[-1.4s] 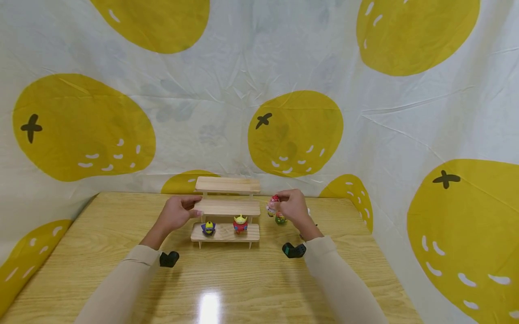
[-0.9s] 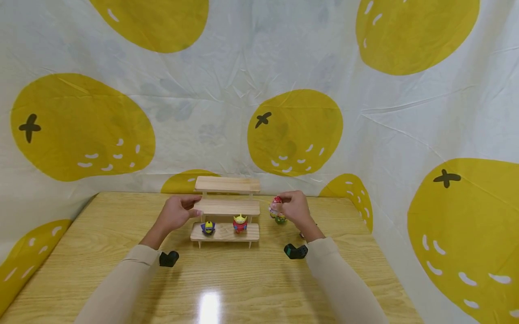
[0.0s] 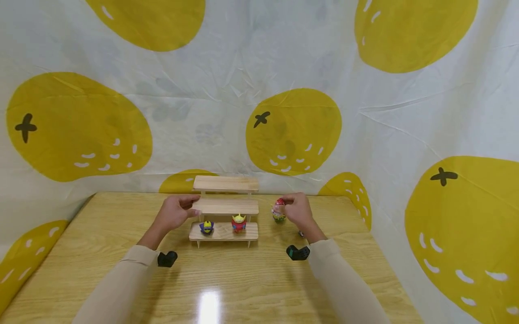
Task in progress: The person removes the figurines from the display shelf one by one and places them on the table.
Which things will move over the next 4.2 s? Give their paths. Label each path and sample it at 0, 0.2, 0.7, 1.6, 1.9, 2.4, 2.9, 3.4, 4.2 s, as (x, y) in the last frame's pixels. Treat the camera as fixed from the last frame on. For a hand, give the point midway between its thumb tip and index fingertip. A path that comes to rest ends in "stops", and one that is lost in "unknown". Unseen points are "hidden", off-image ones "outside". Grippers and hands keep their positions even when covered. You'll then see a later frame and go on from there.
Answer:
red-capped white figurine: (278, 209) (279, 209) (280, 212) (281, 215) (281, 216) (282, 217) stops
right hand: (281, 205) (282, 204) (283, 207) (286, 210) (287, 210) (287, 212) stops

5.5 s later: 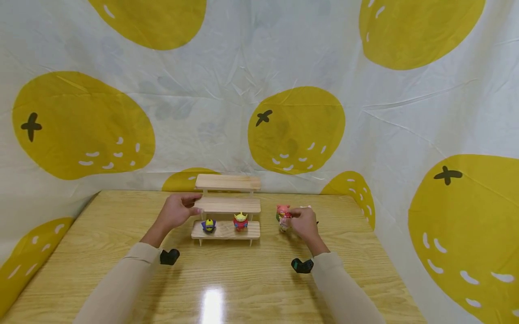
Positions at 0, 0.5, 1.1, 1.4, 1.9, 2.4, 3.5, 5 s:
right hand: (289, 216) (289, 217) (286, 220) (286, 221) (288, 219) (288, 221) (294, 216) (249, 222)

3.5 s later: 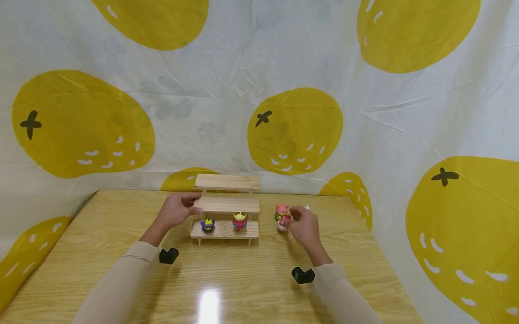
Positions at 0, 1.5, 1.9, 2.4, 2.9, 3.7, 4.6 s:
green alien figurine in red outfit: (239, 221) (239, 221) (240, 222) (240, 222) (242, 222) (247, 223) (251, 223)
right hand: (293, 216) (248, 222) (241, 220) (241, 221) (242, 221) (247, 223) (252, 224)

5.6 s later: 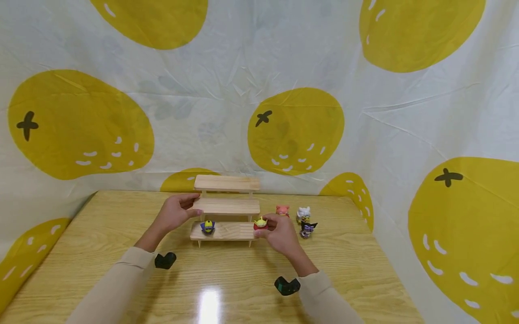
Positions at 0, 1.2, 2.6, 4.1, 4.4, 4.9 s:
green alien figurine in red outfit: (260, 226) (270, 227) (281, 229) (293, 232) (295, 233) (301, 233)
right hand: (262, 226) (272, 228) (283, 230) (297, 232) (299, 232) (304, 233)

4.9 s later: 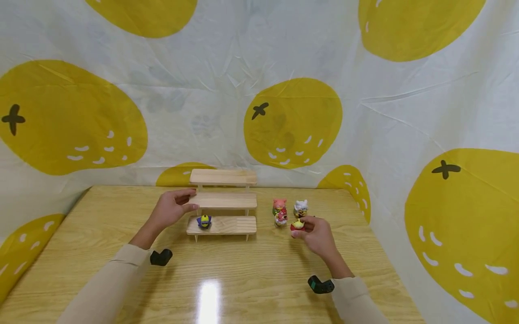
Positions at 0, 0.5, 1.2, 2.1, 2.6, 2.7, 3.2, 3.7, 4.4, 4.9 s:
green alien figurine in red outfit: (298, 228) (302, 227) (306, 227) (308, 228) stops
right hand: (301, 227) (306, 227) (310, 227) (312, 228) stops

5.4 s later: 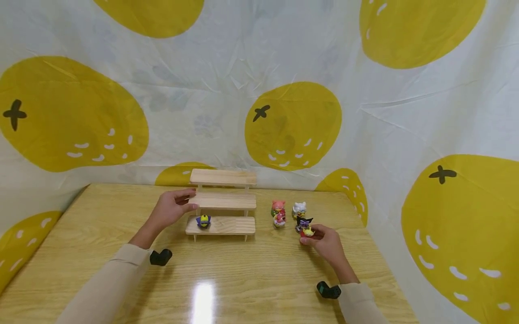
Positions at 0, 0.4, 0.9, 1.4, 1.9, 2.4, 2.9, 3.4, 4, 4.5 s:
right hand: (311, 234) (316, 231) (319, 219) (301, 219) (282, 222) (263, 221) (240, 221) (213, 221) (204, 220) (204, 222)

